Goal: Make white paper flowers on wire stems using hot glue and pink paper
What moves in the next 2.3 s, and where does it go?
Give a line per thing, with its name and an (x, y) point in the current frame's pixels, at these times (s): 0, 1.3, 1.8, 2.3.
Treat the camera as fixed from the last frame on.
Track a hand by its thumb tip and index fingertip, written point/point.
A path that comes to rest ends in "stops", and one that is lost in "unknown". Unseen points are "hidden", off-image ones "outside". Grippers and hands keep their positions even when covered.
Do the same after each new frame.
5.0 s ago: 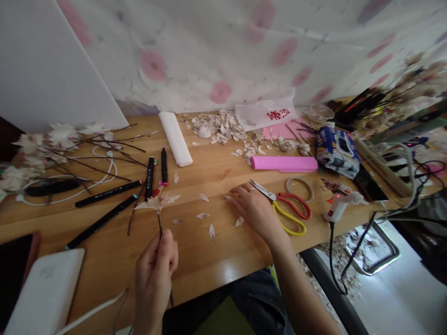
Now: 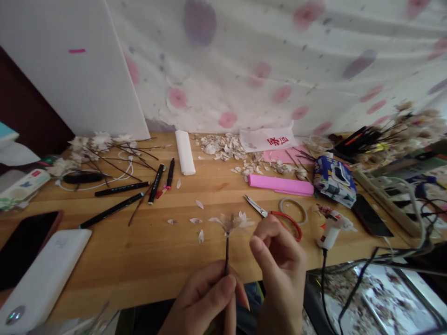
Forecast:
left hand: (233, 272)/(241, 301) (215, 260)/(225, 295) (219, 256)/(229, 282) (224, 262)/(231, 280)
right hand: (245, 233)/(254, 247) (221, 229)/(214, 246) (222, 225)/(216, 244) (220, 244)/(221, 258)

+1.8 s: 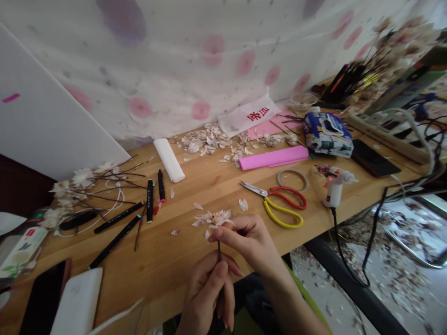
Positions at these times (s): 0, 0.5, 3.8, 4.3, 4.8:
white paper flower on a stem: (217, 223) (218, 235) hidden (186, 217) (193, 223)
white and red hot glue gun: (336, 182) (336, 182) (326, 181) hidden hidden
right hand: (210, 229)/(213, 247) (209, 251)/(219, 261) (313, 190)/(329, 195) unknown

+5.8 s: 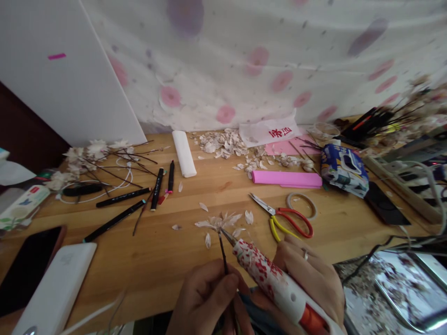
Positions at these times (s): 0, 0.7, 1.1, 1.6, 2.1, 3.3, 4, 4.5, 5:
white paper flower on a stem: (219, 226) (215, 224) (217, 223) (179, 207) (161, 206) (137, 218) (173, 219) (204, 236) (212, 238)
white and red hot glue gun: (283, 288) (274, 285) (281, 275) (351, 222) (345, 222) stops
white paper petal: (237, 232) (237, 232) (237, 232) (237, 232) (237, 232) (230, 234) (243, 235) (225, 248) (230, 245)
left hand: (236, 271)/(252, 295) (229, 268)/(247, 291) (224, 263)/(242, 290) (185, 236)/(194, 246) (167, 235)/(177, 241) (147, 252)/(158, 256) (177, 257)/(188, 268) (214, 286)/(224, 308) (222, 291)/(230, 313)
right hand: (251, 276)/(277, 288) (244, 289)/(270, 286) (254, 282)/(272, 277) (328, 223)/(331, 230) unknown

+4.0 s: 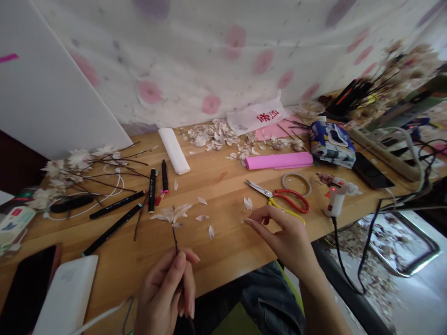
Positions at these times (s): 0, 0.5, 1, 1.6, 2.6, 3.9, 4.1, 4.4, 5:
white paper flower on a stem: (172, 217) (206, 227) (215, 228) hidden (229, 229) (226, 224) (231, 226) (229, 227) (241, 234)
white paper petal: (244, 221) (228, 235) (232, 232) (234, 227) (241, 235) (237, 228) (242, 233) (232, 234) hidden
left hand: (182, 253)/(195, 261) (223, 273)/(235, 291) (231, 276)/(242, 295) unknown
right hand: (246, 218)/(250, 223) (225, 229)/(228, 234) (228, 227)/(230, 229) (235, 223)/(238, 226) (223, 248)/(233, 259) (226, 238)/(228, 257) (227, 231)/(225, 252) (226, 241)/(225, 259) (244, 252)/(233, 262)

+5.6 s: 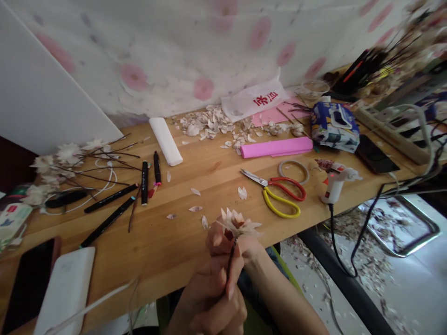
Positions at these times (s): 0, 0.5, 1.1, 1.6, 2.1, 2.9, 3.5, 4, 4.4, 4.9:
white paper flower on a stem: (236, 226) (231, 229) (228, 214) (222, 206) (209, 201) (208, 196) (207, 200) (191, 194) (201, 196) (208, 196)
left hand: (220, 273)/(226, 293) (217, 261)/(213, 299) (219, 256)/(223, 266) (215, 247)/(217, 279) (204, 254)/(195, 271) (204, 235)/(214, 252) (204, 244)/(215, 258) (192, 233)/(202, 243) (200, 238)/(209, 247) (207, 238)/(215, 249)
right hand: (205, 218)/(196, 223) (231, 258)/(217, 250) (221, 235)/(221, 232) (220, 228)/(212, 231) (219, 216)/(210, 215) (211, 224)/(216, 240) (226, 214)/(229, 225) (252, 196)/(249, 193) (253, 196)/(253, 215) (226, 209)/(223, 201)

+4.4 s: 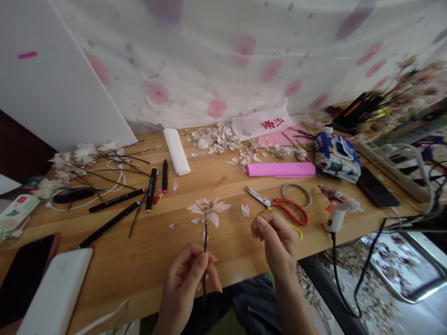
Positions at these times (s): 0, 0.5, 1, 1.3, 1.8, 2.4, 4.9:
white paper flower on a stem: (207, 209) (214, 210) (215, 214) (213, 212) (203, 210) (217, 217) (192, 206)
left hand: (204, 252)/(210, 263) (210, 253)/(216, 266) (213, 259)/(218, 274) (212, 257)/(217, 271) (207, 259)/(210, 270) (217, 263)/(211, 277) (201, 240)/(214, 247)
right hand: (258, 216)/(257, 235) (232, 226)/(230, 217) (219, 222)/(220, 226) (229, 225)/(230, 235) (299, 229)/(299, 237) (237, 232)/(226, 233) unknown

